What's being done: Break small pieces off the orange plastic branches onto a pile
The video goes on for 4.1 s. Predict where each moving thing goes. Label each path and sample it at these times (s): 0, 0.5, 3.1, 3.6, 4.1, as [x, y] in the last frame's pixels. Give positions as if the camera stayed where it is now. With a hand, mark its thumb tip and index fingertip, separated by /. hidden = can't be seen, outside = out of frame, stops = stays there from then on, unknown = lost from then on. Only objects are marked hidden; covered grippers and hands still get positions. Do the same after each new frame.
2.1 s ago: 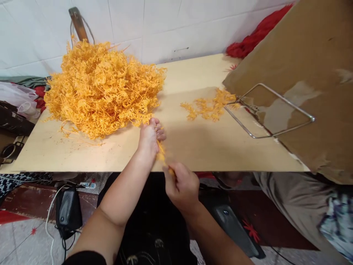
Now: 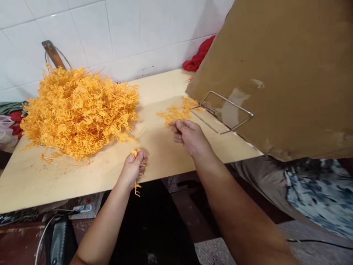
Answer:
large tangle of orange plastic branches: [79, 112] [79, 112] [113, 107] [123, 107] [87, 115]
left hand: [144, 148]/[143, 157] [139, 157]/[139, 158] [74, 134]/[75, 128] [65, 114]/[62, 112] [33, 139]/outside
right hand: [178, 113]/[175, 123] [128, 126]/[134, 123] unknown

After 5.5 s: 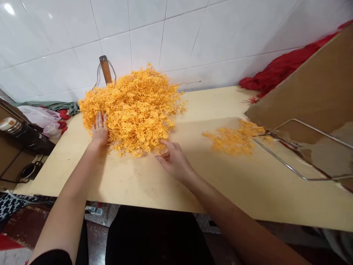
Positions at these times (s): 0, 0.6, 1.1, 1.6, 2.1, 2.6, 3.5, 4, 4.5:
large tangle of orange plastic branches: [134, 113] [133, 122] stops
right hand: [156, 154]/[159, 141] [161, 158]/[163, 160] [163, 168]/[165, 169] [170, 163]/[174, 172] [212, 142]/[216, 148] [168, 168]/[172, 173] [221, 145]/[235, 139] [199, 160]/[202, 168] [234, 136]/[236, 138]

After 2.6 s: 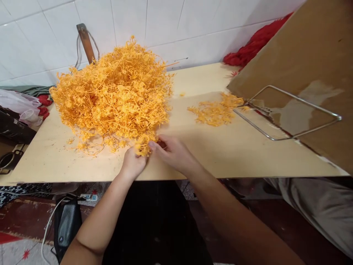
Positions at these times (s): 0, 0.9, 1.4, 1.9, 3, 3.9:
left hand: [150, 151]/[151, 151] [148, 151]/[149, 156] [150, 153]/[149, 159] [150, 150]/[153, 156] [150, 144]/[150, 152] [142, 130]/[146, 133]
right hand: [153, 141]/[157, 146] [202, 116]/[215, 110] [182, 131]/[184, 138] [214, 107]/[215, 109] [164, 148]/[163, 153] [163, 230]/[162, 245]

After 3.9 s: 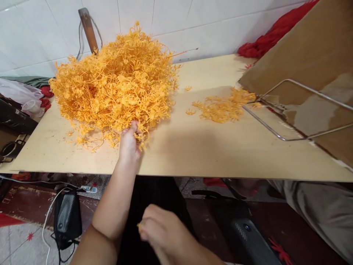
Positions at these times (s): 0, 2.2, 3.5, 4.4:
thin orange plastic sprig: hidden [148, 153] [150, 149] [168, 136]
left hand: [141, 123]/[145, 126] [154, 146]/[152, 158] [152, 136]/[152, 138] [162, 128]/[170, 130]
right hand: [153, 221]/[150, 235] [206, 112]/[206, 123] [211, 101]/[229, 94] [162, 141]/[167, 132]

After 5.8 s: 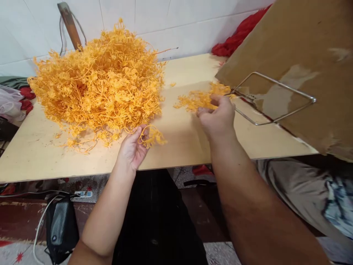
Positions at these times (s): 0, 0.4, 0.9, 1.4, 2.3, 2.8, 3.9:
thin orange plastic sprig: [151, 136] [148, 139] [150, 143] [154, 143] [158, 140] [157, 149] [136, 150]
left hand: [141, 128]/[144, 126] [144, 124]/[147, 127] [140, 120]/[145, 123] [145, 120]/[152, 125] [170, 140]/[162, 140] [168, 150]/[164, 158] [144, 139]/[135, 153]
right hand: [198, 109]/[205, 98] [144, 149]/[148, 152] [145, 170]/[152, 184] [176, 153]/[174, 144] [172, 136]/[175, 145] [201, 115]/[205, 123] [209, 97]/[204, 105]

